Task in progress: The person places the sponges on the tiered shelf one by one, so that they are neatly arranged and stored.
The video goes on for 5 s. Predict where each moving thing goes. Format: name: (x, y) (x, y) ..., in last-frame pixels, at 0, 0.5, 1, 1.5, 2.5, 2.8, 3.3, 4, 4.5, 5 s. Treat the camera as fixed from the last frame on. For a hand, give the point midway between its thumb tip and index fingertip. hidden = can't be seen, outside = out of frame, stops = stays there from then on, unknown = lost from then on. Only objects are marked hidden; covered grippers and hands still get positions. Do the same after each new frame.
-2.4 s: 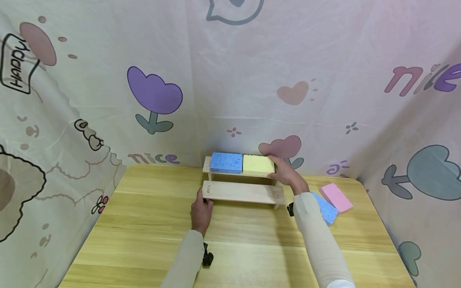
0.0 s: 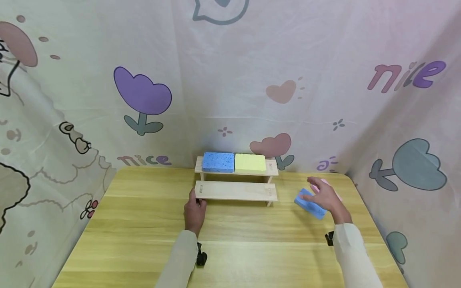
blue sponge: (310, 203) (310, 203) (312, 203) (312, 202) (312, 201) (311, 202) (312, 202) (308, 199) (300, 193) (283, 191)
right hand: (302, 188) (313, 202) (318, 210) (317, 212) (317, 212) (317, 211) (318, 211) (314, 207) (307, 201) (290, 199)

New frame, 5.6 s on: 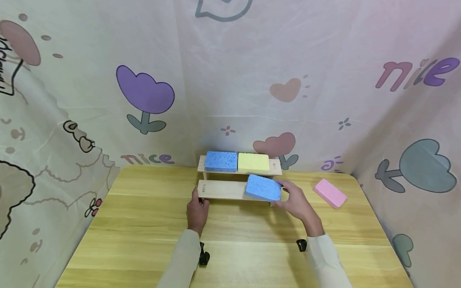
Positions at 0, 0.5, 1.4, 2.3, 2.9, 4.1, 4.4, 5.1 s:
blue sponge: (264, 188) (247, 189) (223, 188) (219, 187) stops
right hand: (270, 194) (253, 193) (229, 191) (224, 190) (223, 189) (224, 189) (229, 189) (245, 196)

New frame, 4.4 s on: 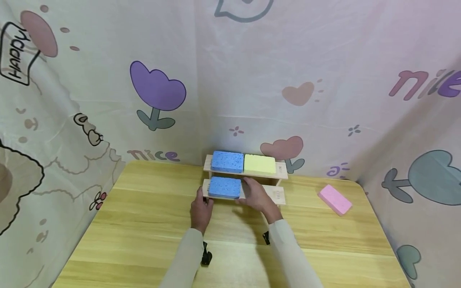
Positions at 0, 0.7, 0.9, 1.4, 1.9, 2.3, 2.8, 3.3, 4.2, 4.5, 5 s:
right hand: (235, 190) (250, 198) (258, 200) (275, 210) (300, 214) (318, 215) (332, 209) (339, 205) (341, 209) stops

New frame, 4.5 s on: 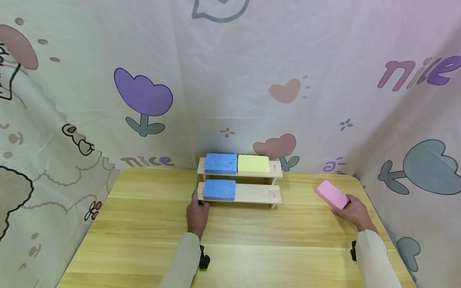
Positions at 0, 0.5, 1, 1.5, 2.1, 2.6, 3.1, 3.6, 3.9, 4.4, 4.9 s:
pink sponge: (333, 195) (333, 195) (334, 196) (334, 200) (320, 203) (311, 203) (303, 199) (291, 198) (283, 197) (270, 194) (260, 193)
right hand: (338, 206) (339, 205) (341, 205) (341, 209) (327, 212) (318, 211) (310, 207) (299, 203) (291, 201) (278, 198) (267, 196)

